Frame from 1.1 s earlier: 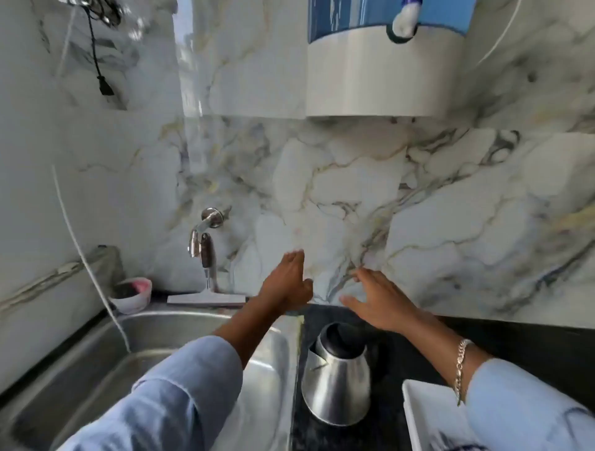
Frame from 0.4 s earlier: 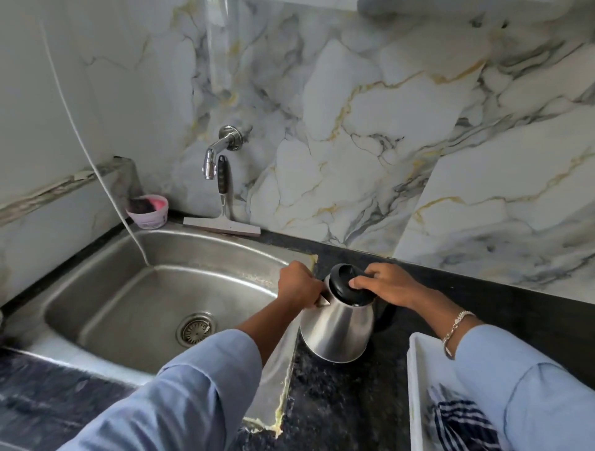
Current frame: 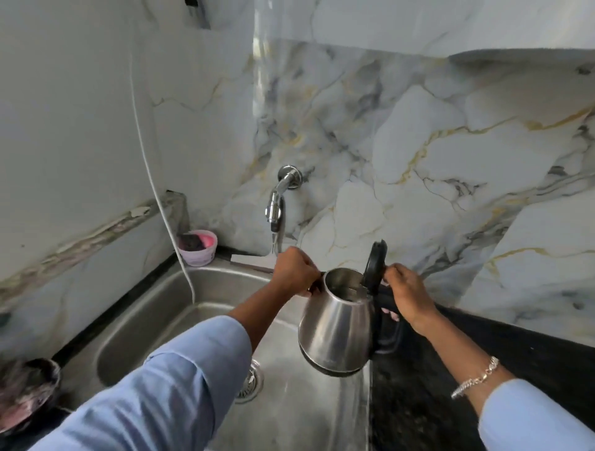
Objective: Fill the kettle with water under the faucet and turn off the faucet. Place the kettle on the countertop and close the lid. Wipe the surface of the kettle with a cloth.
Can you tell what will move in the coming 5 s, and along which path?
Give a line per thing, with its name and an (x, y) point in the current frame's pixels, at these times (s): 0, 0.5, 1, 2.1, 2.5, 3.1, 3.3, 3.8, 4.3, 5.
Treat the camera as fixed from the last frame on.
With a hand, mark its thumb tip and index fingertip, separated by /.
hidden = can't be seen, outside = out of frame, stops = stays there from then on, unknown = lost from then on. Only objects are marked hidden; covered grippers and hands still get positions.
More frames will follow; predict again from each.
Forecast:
stainless steel kettle: (341, 322) (281, 281) (274, 266) (327, 314) (413, 403) (438, 421) (432, 418) (432, 418) (432, 418) (440, 410)
left hand: (315, 277)/(318, 282) (266, 215)/(272, 216) (260, 218)/(271, 220) (329, 261)/(316, 273) (416, 354)/(399, 348) (463, 387)/(436, 378) (477, 372)/(465, 361) outside (531, 380)/(529, 373) (445, 372)/(441, 373)
right hand: (381, 269)/(381, 282) (313, 241)/(322, 258) (304, 230)/(312, 247) (366, 266)/(386, 298) (480, 356)/(495, 391) (507, 386)/(540, 417) (562, 416)/(563, 436) outside outside outside

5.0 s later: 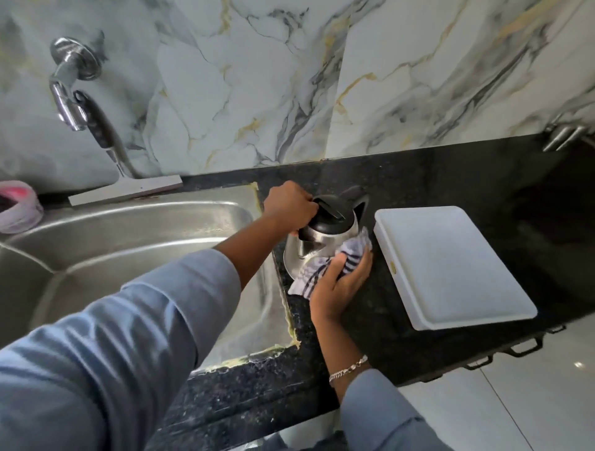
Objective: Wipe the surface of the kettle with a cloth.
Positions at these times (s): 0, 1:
stainless steel kettle: (324, 236) (336, 238)
striped cloth: (327, 266) (366, 258)
left hand: (314, 204)/(313, 208) (339, 200)/(346, 192)
right hand: (337, 253)/(357, 247) (356, 233)/(367, 228)

